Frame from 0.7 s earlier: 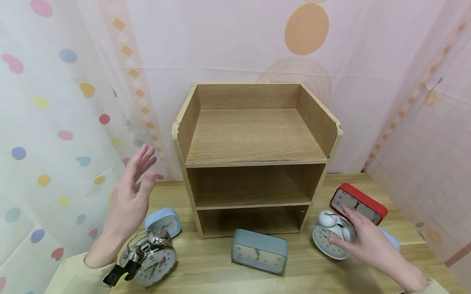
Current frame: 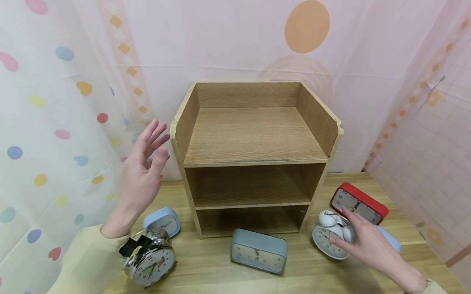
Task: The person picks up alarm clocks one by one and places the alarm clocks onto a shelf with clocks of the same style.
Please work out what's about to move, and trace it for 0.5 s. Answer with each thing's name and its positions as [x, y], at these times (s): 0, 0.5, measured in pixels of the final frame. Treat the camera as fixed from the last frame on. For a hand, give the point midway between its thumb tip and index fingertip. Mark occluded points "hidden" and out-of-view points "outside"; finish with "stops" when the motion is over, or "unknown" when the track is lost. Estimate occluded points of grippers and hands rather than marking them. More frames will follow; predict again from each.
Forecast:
left hand: [154, 132] [161, 121]

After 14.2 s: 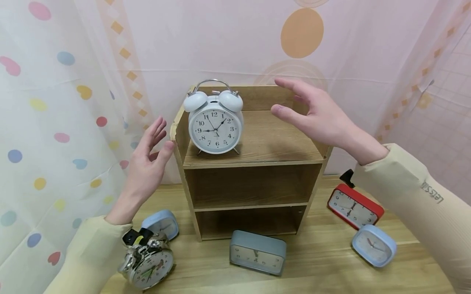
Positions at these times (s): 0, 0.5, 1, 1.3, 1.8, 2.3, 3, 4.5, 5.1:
left hand: [160, 128] [154, 139] [151, 149] [146, 157] [137, 179] [130, 196] [126, 219] [133, 245] [134, 249]
right hand: [263, 95] [296, 96] [315, 110] [317, 117] [314, 125] stops

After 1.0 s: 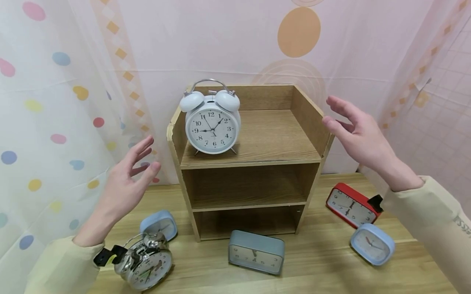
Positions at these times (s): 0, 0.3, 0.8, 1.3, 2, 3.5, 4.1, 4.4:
left hand: [149, 150] [143, 157] [134, 179] [127, 197] [124, 220] [131, 246] [132, 250] [132, 250]
right hand: [312, 109] [314, 116] [311, 124] stops

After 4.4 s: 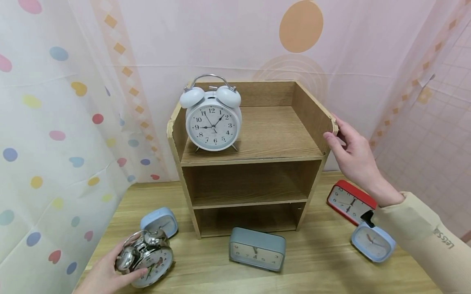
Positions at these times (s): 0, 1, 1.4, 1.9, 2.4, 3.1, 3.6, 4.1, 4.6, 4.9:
silver twin-bell alarm clock: [147, 259] [147, 259] [147, 259] [148, 260] [150, 258] [157, 247] [165, 242] [179, 236] [205, 227] [219, 220]
left hand: [133, 247] [133, 248] [133, 247] [134, 249] [136, 248] [142, 244] [154, 238] [169, 231] [194, 223] [207, 217]

